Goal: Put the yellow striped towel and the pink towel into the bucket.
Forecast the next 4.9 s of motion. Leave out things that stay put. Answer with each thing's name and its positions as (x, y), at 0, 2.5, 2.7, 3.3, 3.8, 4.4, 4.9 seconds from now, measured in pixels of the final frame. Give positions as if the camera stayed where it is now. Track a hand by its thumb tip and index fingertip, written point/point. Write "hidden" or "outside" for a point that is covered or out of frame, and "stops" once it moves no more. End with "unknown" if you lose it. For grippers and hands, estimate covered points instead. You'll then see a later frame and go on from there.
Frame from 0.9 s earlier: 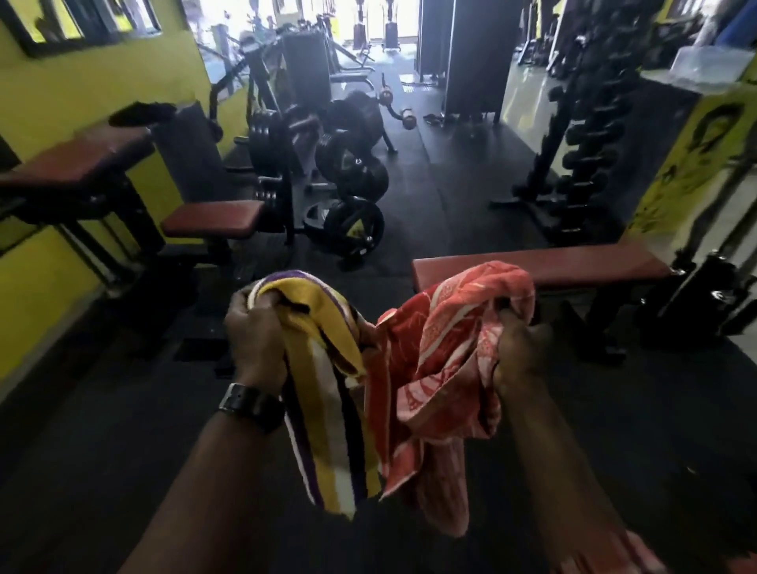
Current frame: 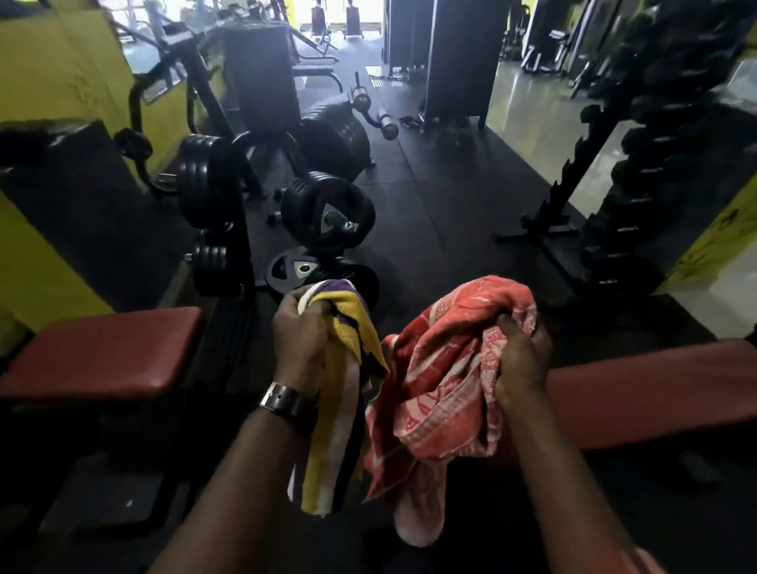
yellow striped towel: (337, 385) (433, 85) (430, 81) (416, 68) (408, 52) (399, 47) (373, 38)
pink patterned towel: (447, 379) (463, 73) (453, 67) (434, 55) (427, 48) (413, 37) (386, 32)
left hand: (328, 299)/(323, 286) (433, 55)/(437, 49) (428, 51)/(427, 45) (410, 37)/(411, 40) (404, 27)/(405, 29) (389, 24)/(388, 24) (367, 18)/(366, 22)
right hand: (495, 317)/(506, 303) (469, 57)/(468, 54) (459, 51)/(456, 51) (438, 42)/(436, 41) (433, 36)/(431, 34) (415, 27)/(414, 27) (388, 22)/(387, 21)

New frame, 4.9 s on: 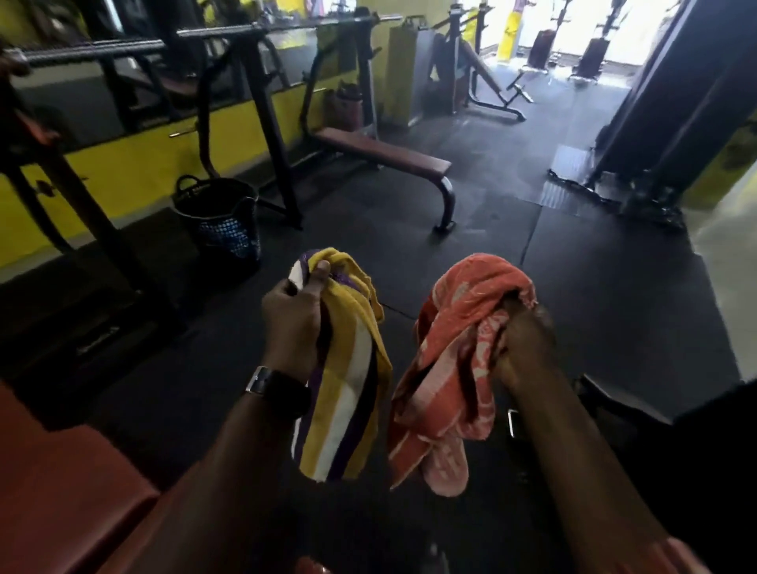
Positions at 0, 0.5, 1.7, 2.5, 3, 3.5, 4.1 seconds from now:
yellow striped towel: (343, 361) (322, 233) (229, 48) (214, 121) (222, 136) hidden hidden
pink patterned towel: (455, 355) (387, 216) (267, 86) (224, 86) (209, 82) (206, 107) (218, 147)
left hand: (326, 263)/(326, 274) (296, 181)/(299, 184) (203, 21)/(195, 21) (184, 97)/(171, 99) (189, 120)/(177, 120) (180, 98)/(186, 104) (210, 150)/(203, 148)
right hand: (500, 295)/(494, 292) (404, 178)/(395, 179) (276, 62)/(273, 64) (227, 70)/(219, 69) (205, 65)/(200, 59) (214, 97)/(213, 95) (220, 138)/(214, 136)

